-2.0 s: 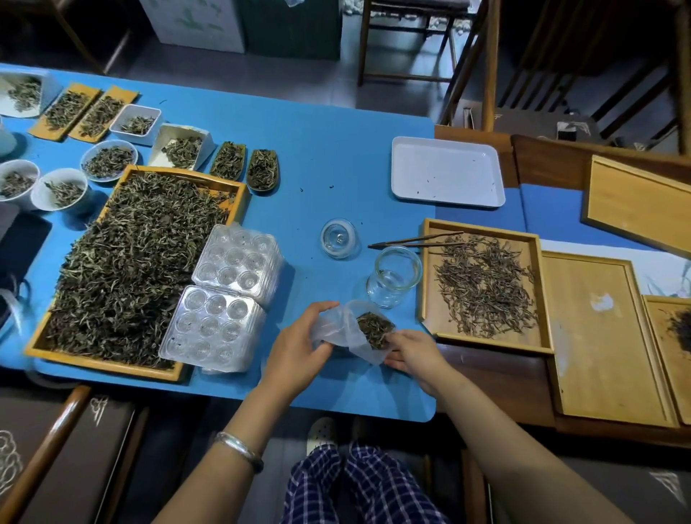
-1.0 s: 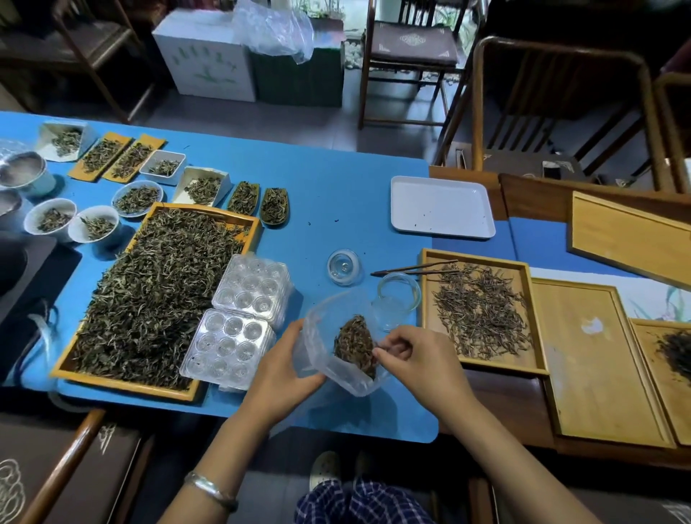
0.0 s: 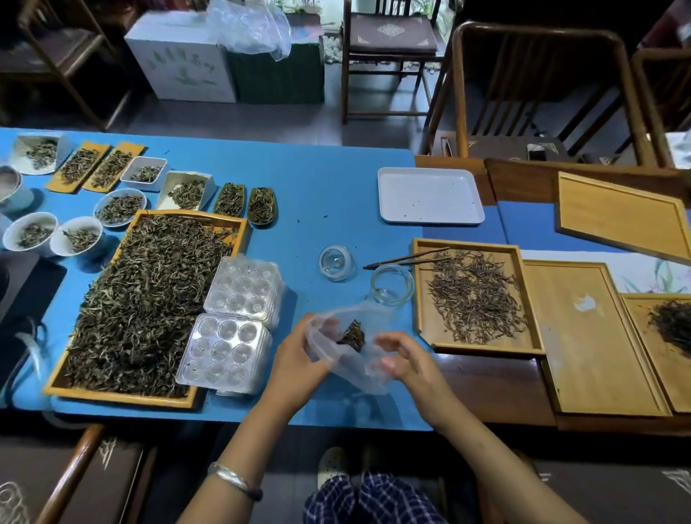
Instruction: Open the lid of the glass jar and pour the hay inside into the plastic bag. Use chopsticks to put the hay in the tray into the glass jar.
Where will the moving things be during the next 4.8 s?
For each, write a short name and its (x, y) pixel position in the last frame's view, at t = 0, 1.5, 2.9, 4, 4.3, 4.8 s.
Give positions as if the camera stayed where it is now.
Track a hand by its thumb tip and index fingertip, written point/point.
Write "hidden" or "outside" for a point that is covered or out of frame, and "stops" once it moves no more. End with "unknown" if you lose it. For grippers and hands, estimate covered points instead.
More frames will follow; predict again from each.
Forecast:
translucent plastic bag of tea leaves: (351, 344) (575, 323) (594, 313) (599, 300) stops
square wooden tray with notched corner: (476, 296) (476, 296) (476, 296) (477, 287) (468, 306) (468, 308)
left hand: (345, 351)/(342, 321) (546, 348)/(559, 334) (556, 300)/(543, 277) (459, 226)/(463, 218) (475, 241)/(476, 234) (462, 240)/(467, 245)
right hand: (379, 362)/(372, 345) (591, 356)/(604, 340) (628, 317)/(656, 317) (517, 308)/(519, 305) (507, 356)/(498, 372) (497, 346)/(498, 351)

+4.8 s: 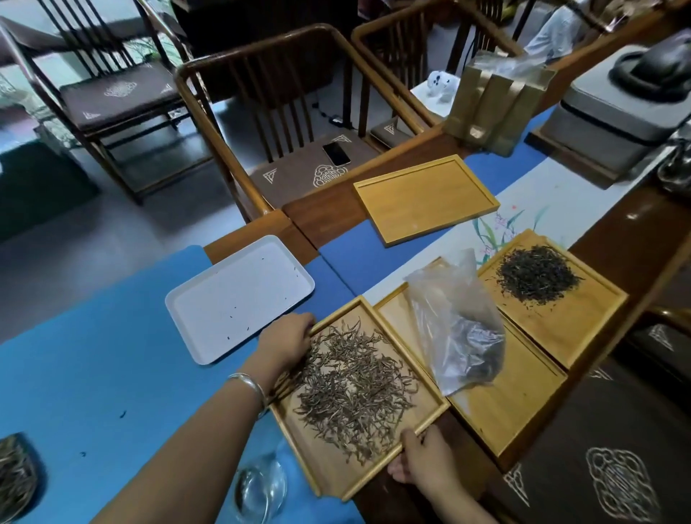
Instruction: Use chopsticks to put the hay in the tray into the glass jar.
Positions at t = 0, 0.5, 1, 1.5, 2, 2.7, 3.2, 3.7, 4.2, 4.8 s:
square wooden tray with notched corner: (356, 394) (349, 373) (333, 335) (300, 360) (218, 465) outside outside outside outside outside
wooden chopstick tongs: (279, 393) (279, 393) (279, 393) (279, 393) (279, 393) (279, 393) (228, 450) (278, 400) (257, 397) (271, 367)
left hand: (303, 330)/(312, 328) (285, 321)/(292, 313) (259, 315)/(254, 308) (186, 370)/(185, 355) outside outside outside outside outside outside
right hand: (403, 431)/(407, 439) (407, 389)/(406, 405) (400, 309)/(405, 332) (374, 302)/(386, 319) (269, 386)/(297, 391) (301, 422)/(310, 420) (252, 449)/(253, 432) (291, 386)/(293, 379) (246, 410)/(262, 414) (271, 388)/(288, 390)

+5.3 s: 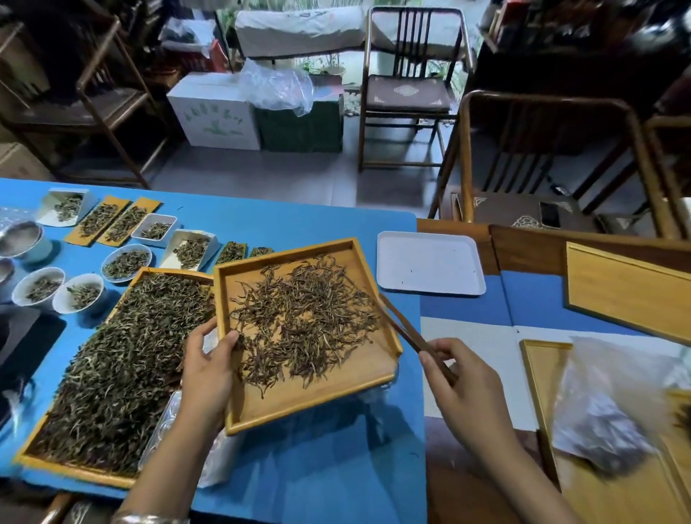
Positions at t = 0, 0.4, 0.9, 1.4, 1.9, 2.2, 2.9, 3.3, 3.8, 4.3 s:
square wooden tray with notched corner: (306, 330) (298, 301) (302, 295) (307, 297) (315, 300) (313, 299) (319, 301) (318, 302) (321, 299) (323, 297)
wooden chopstick tongs: (416, 337) (366, 314) (371, 335) (366, 346) (380, 363) (390, 373) (359, 355) (382, 368) (362, 349) (370, 358)
left hand: (234, 328)/(225, 317) (235, 295)/(229, 281) (244, 288)/(237, 275) (247, 290)/(242, 276) (257, 290)/(252, 277) (258, 289)/(252, 276) (263, 290)/(258, 275) (263, 288)/(259, 274) (265, 285)/(261, 270) (267, 281)/(263, 267)
right hand: (422, 357)/(423, 352) (377, 339)/(388, 334) (383, 360)/(393, 351) (378, 370)/(388, 363) (395, 390)/(402, 382) (405, 397)/(410, 395) (371, 370)/(379, 364) (398, 384)/(399, 380) (376, 364)/(379, 353) (387, 374)/(388, 364)

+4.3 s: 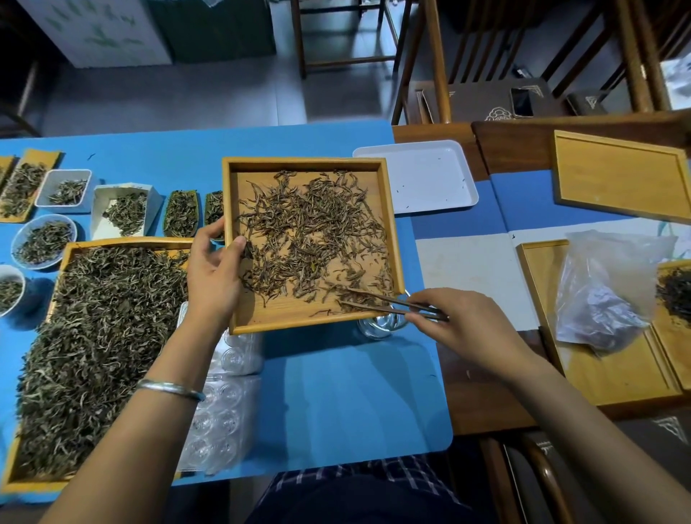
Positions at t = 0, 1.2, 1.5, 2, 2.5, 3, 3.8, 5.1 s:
wooden chopstick tongs: (387, 304) (321, 261) (355, 270) (391, 294) (411, 315) (422, 318) (404, 300) (410, 312)
left hand: (240, 237)/(231, 220) (250, 238)/(241, 220) (251, 239)/(239, 220) (248, 238)/(237, 221) (247, 235)/(237, 217) (236, 228)/(227, 212) (238, 227)/(228, 208) (238, 225)/(229, 204)
right hand: (408, 316)/(405, 304) (340, 275)/(349, 268) (371, 285)/(377, 271) (411, 317)/(414, 301) (431, 338)/(434, 325) (441, 342)/(443, 332) (421, 321)/(425, 310) (427, 335)/(429, 325)

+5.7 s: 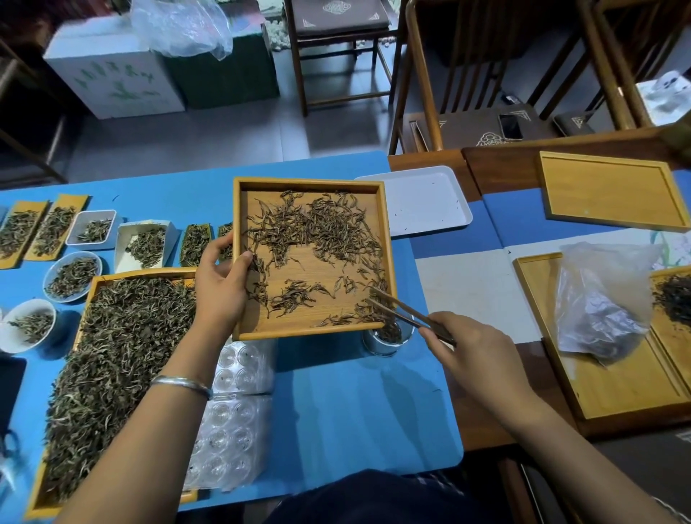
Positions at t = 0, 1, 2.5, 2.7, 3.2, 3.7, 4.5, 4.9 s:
wooden chopstick tongs: (407, 311) (400, 293) (388, 319) (352, 314) (379, 321) (416, 329) (384, 249) (390, 274)
right hand: (425, 332)/(430, 325) (416, 318)/(425, 312) (409, 341)/(412, 332) (369, 327)/(373, 317) (398, 336)/(397, 326) (433, 344)/(436, 342) (406, 280)/(411, 285) (408, 303)/(418, 311)

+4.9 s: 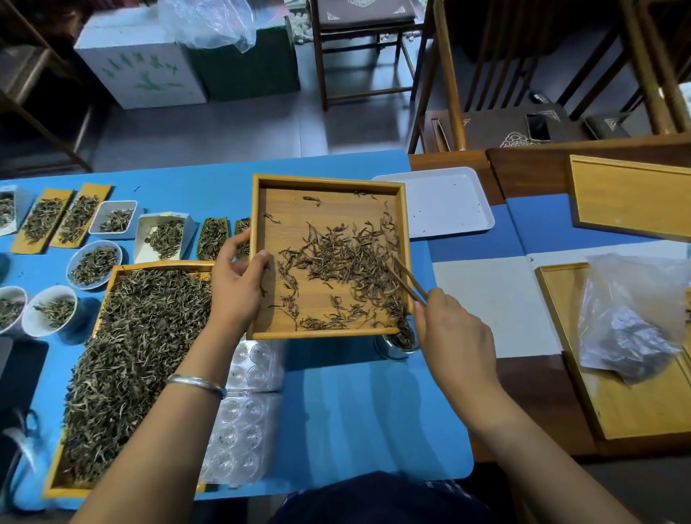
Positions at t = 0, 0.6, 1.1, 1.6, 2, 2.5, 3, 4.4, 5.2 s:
wooden chopstick tongs: (408, 280) (415, 332) (388, 332) (322, 323) (367, 324) (421, 327) (401, 324) (392, 323) (439, 336)
right hand: (425, 311)/(435, 320) (428, 353)/(439, 354) (408, 363)/(419, 358) (351, 340)/(360, 339) (395, 335)/(390, 322) (445, 344)/(444, 331) (421, 342)/(420, 329) (422, 342)/(422, 329) (470, 360)/(466, 343)

